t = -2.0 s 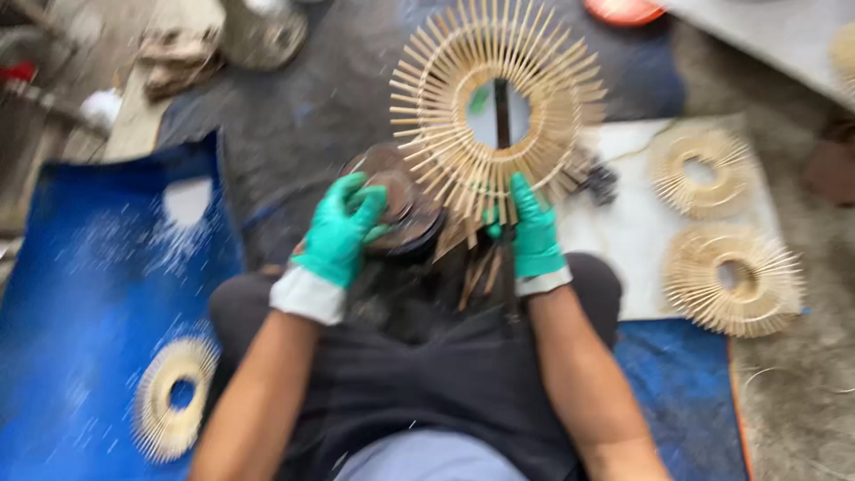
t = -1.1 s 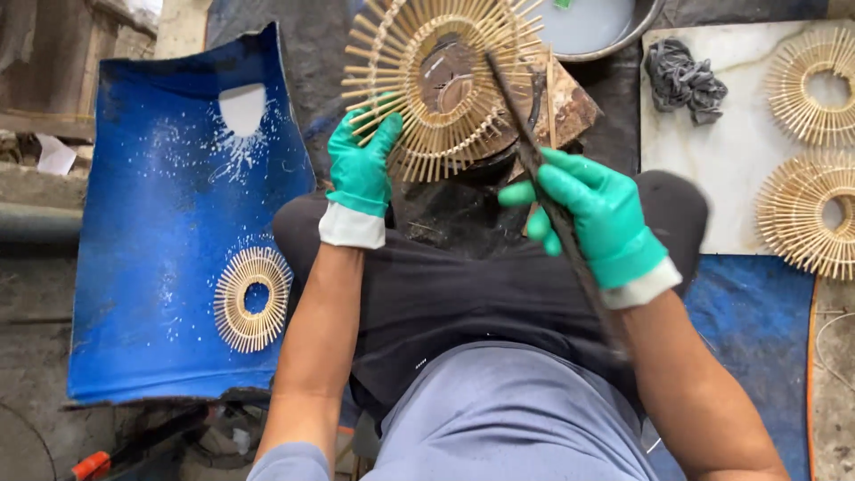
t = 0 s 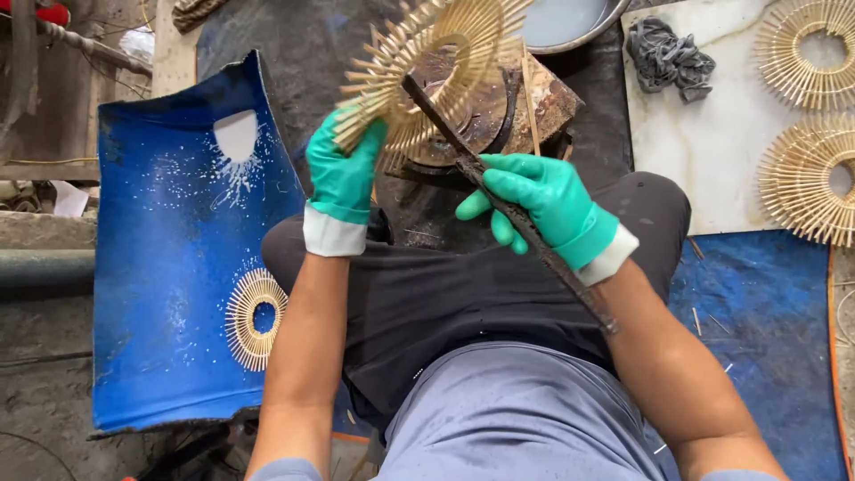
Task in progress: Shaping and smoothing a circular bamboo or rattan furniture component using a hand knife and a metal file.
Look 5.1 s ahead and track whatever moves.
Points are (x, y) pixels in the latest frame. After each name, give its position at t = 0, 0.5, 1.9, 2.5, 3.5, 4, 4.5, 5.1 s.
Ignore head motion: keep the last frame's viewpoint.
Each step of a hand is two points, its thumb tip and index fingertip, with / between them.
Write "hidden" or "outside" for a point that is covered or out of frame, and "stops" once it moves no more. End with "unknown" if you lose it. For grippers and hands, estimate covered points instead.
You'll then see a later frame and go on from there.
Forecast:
spoked bamboo ring: (434, 67) (430, 75) (434, 69) (413, 62) (408, 61) (427, 58) (413, 66) (426, 71)
long dark metal blade: (508, 203) (511, 211) (508, 206) (506, 186) (525, 223) (505, 199) (509, 192) (505, 204)
left hand: (387, 127)/(377, 98) (370, 119)/(360, 99) (368, 124)/(351, 97) (359, 124)/(344, 101) (352, 124)/(337, 107) (379, 142)/(353, 100) (365, 129)/(349, 107) (358, 125)/(347, 100)
right hand: (495, 174)/(473, 161) (487, 185)/(469, 173) (492, 177)/(469, 165) (497, 156)/(478, 141) (488, 175)/(467, 159) (489, 159)/(461, 150) (494, 156)/(475, 142) (486, 173)/(465, 162)

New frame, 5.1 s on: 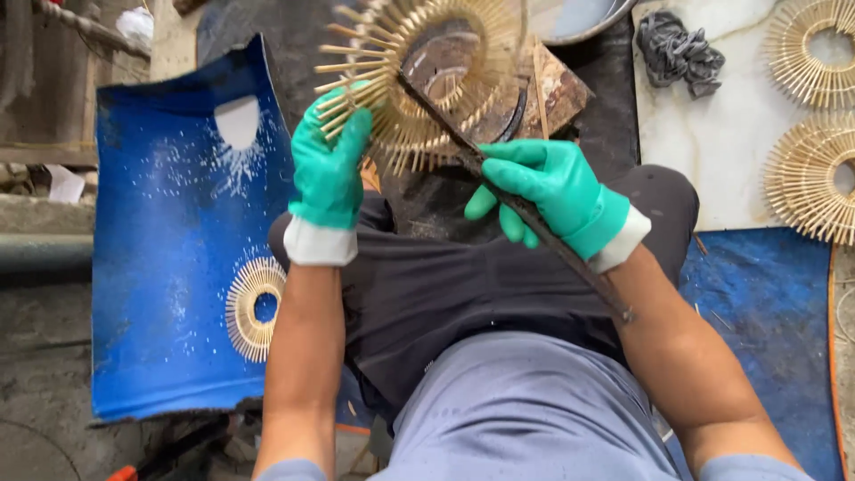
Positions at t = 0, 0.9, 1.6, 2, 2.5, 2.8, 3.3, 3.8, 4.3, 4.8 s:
spoked bamboo ring: (434, 60) (417, 50) (417, 56) (432, 65) (416, 55) (419, 59) (420, 59) (423, 69) (414, 56) (420, 57)
long dark metal blade: (513, 196) (527, 212) (541, 218) (514, 203) (509, 202) (521, 208) (509, 194) (518, 206) (512, 192) (521, 201)
left hand: (364, 115)/(353, 89) (354, 114)/(343, 99) (354, 118)/(342, 104) (358, 116)/(348, 100) (360, 120)/(344, 102) (356, 119)/(340, 103) (372, 124)/(358, 100) (360, 126)/(345, 108) (371, 129)/(347, 101) (357, 117)/(347, 101)

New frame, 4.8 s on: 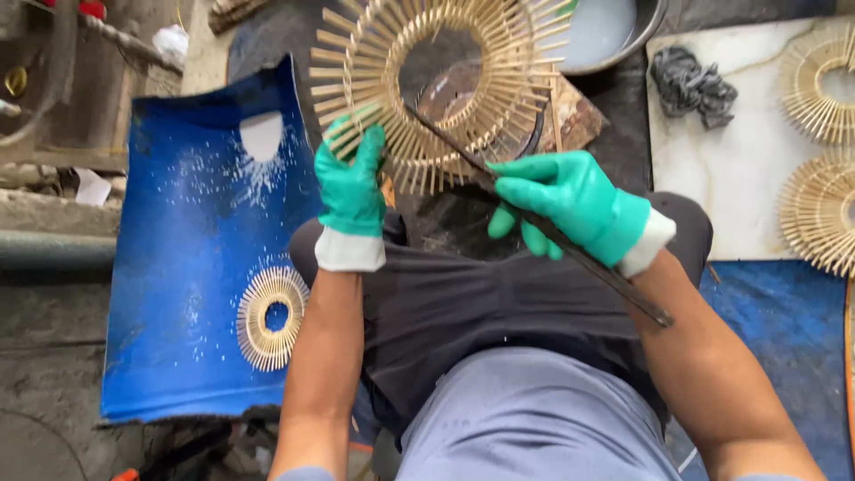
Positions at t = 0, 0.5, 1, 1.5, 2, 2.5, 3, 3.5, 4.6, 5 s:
spoked bamboo ring: (441, 73) (393, 68) (442, 134) (458, 152) (458, 147) (460, 153) (464, 147) (464, 148) (468, 153) (473, 155)
long dark metal blade: (534, 214) (691, 125) (561, 128) (542, 135) (540, 132) (540, 142) (569, 145) (565, 119) (545, 94) (545, 94)
round rusty turntable: (465, 110) (465, 110) (465, 110) (465, 110) (465, 110) (465, 110) hidden hidden (454, 129) (458, 129)
left hand: (377, 127)/(368, 112) (348, 133)/(333, 118) (431, 181)/(437, 158) (420, 184)/(407, 173) (415, 176)/(389, 160) (469, 160)/(470, 129) (477, 164)/(473, 132) (478, 159)/(477, 131) (467, 130)/(447, 112) (465, 137)/(450, 119)
right hand: (507, 186)/(488, 173) (720, 49)/(673, 29) (534, 96)/(530, 119) (511, 127)/(518, 133) (512, 128)/(521, 136) (518, 143)/(530, 152) (550, 140)/(562, 153) (544, 140)/(552, 149) (475, 112)/(500, 110) (477, 108)/(502, 106)

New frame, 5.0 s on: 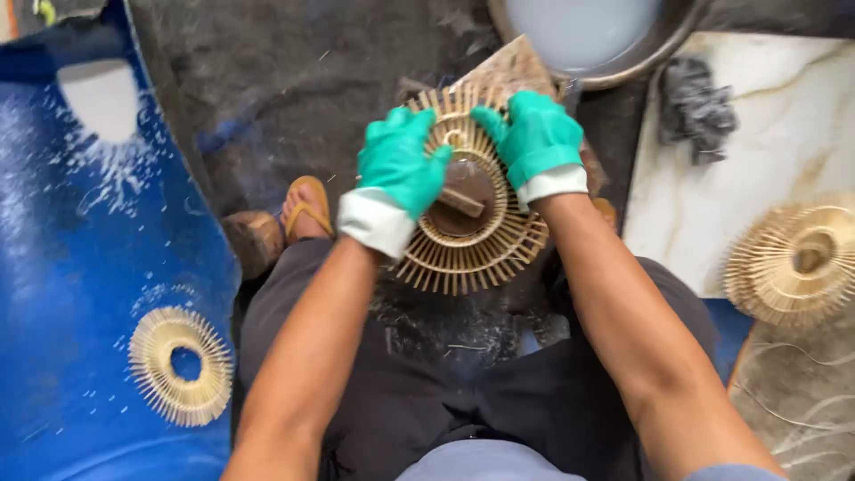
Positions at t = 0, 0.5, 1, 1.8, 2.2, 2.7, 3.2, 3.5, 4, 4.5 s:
spoked bamboo ring: (457, 190) (459, 189) (457, 190) (471, 197) (467, 180) (466, 163) (455, 153) (451, 152) (446, 176) (446, 178)
round rusty turntable: (460, 198) (465, 197) (457, 197) (472, 205) (471, 190) (471, 172) (459, 160) (456, 160) (450, 186) (446, 189)
left hand: (449, 156)/(429, 110) (455, 195)/(427, 112) (435, 122)/(415, 116) (415, 148)/(400, 140) (453, 175)/(430, 99) (431, 139)/(407, 89) (382, 127)/(362, 109) (382, 137)/(365, 88) (441, 162)/(403, 78) (454, 182)/(411, 94)
right hand: (479, 114)/(516, 119) (497, 121)/(531, 134) (494, 124)/(526, 142) (489, 120)/(528, 124) (552, 111)/(570, 152) (607, 80)/(605, 118) (679, 65)/(658, 101) (689, 63)/(668, 99) (560, 97)/(580, 129) (482, 110)/(517, 122)

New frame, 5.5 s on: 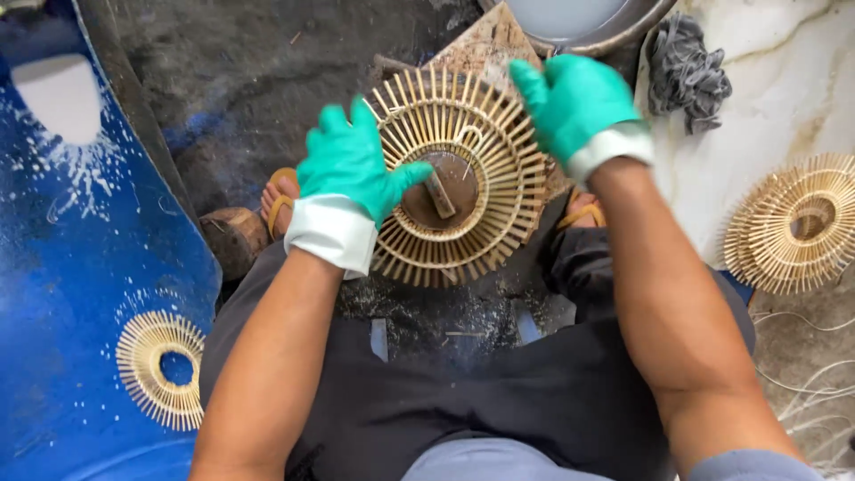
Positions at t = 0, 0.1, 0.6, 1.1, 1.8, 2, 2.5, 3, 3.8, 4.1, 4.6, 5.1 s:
spoked bamboo ring: (441, 180) (438, 179) (445, 165) (442, 167) (440, 167) (442, 166) (449, 154) (425, 147) (430, 136) (427, 134) (442, 140) (470, 149)
long dark metal blade: (556, 91) (556, 91) (556, 91) (556, 91) (556, 91) (556, 91) (556, 91) (556, 91) (556, 91) (556, 91) (639, 168) (698, 182)
thin bamboo stick: (603, 202) (603, 202) (603, 202) (603, 202) (603, 202) (603, 202) (603, 202) (603, 202) (603, 202) (593, 140) hidden (575, 332)
round rusty turntable: (440, 191) (438, 192) (448, 180) (442, 178) (443, 175) (444, 175) (448, 162) (423, 154) (443, 140) (438, 140) (453, 148) (472, 152)
left hand: (429, 183)/(365, 115) (430, 178)/(370, 86) (441, 183)/(388, 91) (422, 181)/(346, 95) (445, 200)/(414, 94) (447, 210)/(400, 101) (410, 184)/(371, 125) (378, 161)/(338, 88) (442, 173)/(423, 125) (437, 184)/(417, 112) (459, 117)/(426, 94) (460, 88)/(472, 74)
right hand: (513, 66)/(544, 105) (504, 91)/(543, 129) (484, 89)/(517, 110) (512, 93)/(545, 146) (509, 142)/(532, 186) (515, 129)/(528, 154) (563, 79)/(584, 130) (594, 41)/(588, 86) (522, 163)/(575, 131) (517, 173)/(561, 139) (618, 141)/(592, 153) (648, 178)/(650, 183)

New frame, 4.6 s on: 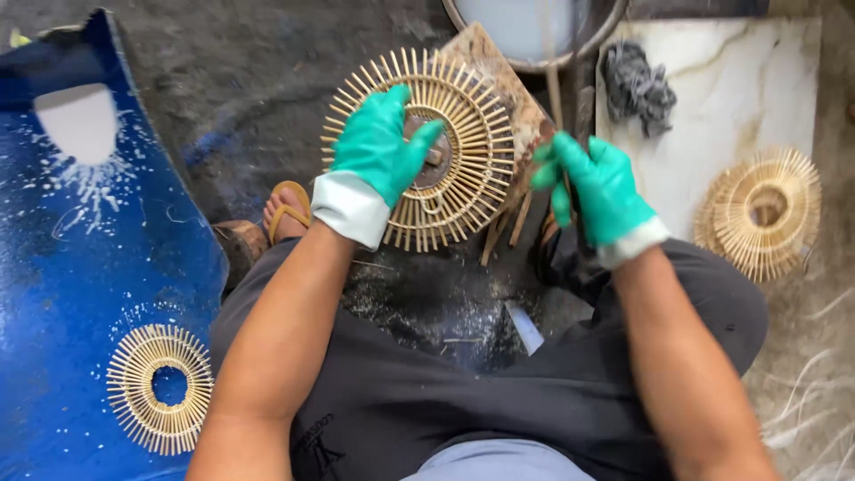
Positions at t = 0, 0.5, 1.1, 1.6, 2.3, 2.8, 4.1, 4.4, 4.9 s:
spoked bamboo ring: (419, 150) (438, 146) (411, 155) (415, 145) (412, 147) (413, 140) (410, 151) stops
long dark metal blade: (585, 154) (628, 157) (565, 113) (550, 130) (542, 276) (526, 282) (523, 269) (641, 234) (653, 237)
thin bamboo stick: (554, 94) (482, 153) (552, 157) (551, 166) (519, 264) (504, 269) (549, 219) (565, 205) (540, 208)
round rusty turntable: (430, 156) (440, 149) (419, 157) (426, 146) (424, 144) (427, 136) (427, 147) stops
left hand: (433, 130)/(403, 113) (423, 94)/(433, 84) (434, 188)/(392, 141) (427, 186)/(420, 134) (429, 182)/(421, 145) (429, 182)/(421, 146) (438, 178)/(404, 124) (435, 174)/(409, 115) (434, 179)/(412, 119)
right hand: (567, 136)/(549, 151) (591, 158)/(597, 166) (538, 150)/(547, 151) (528, 162)/(544, 153) (531, 245)/(505, 262) (513, 252)/(491, 269) (520, 202)/(544, 192) (557, 204)/(558, 191) (539, 202)/(535, 192)

